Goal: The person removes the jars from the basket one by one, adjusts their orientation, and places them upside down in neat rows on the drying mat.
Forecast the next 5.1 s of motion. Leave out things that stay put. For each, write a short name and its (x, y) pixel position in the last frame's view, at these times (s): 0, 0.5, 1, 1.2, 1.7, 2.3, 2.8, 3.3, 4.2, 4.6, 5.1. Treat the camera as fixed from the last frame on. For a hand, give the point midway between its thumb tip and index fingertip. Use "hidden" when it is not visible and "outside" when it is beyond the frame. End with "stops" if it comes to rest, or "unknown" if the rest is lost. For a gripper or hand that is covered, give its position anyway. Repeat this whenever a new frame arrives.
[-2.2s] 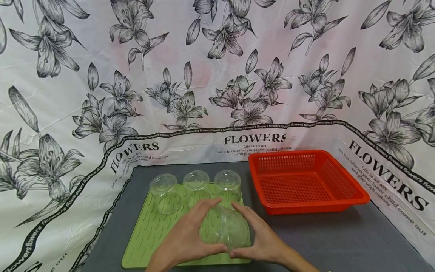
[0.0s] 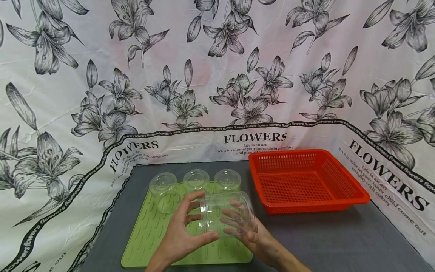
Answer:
left hand: (214, 209) (215, 211) (215, 210) (212, 209) (189, 206) (169, 204) (166, 212) (154, 213) stops

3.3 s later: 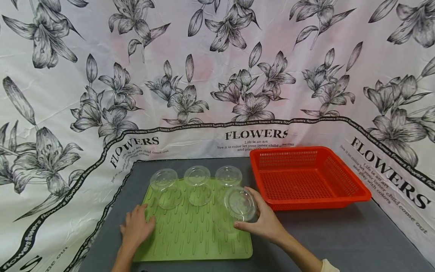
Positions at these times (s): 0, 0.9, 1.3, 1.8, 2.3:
right hand: (242, 203) (237, 210) stops

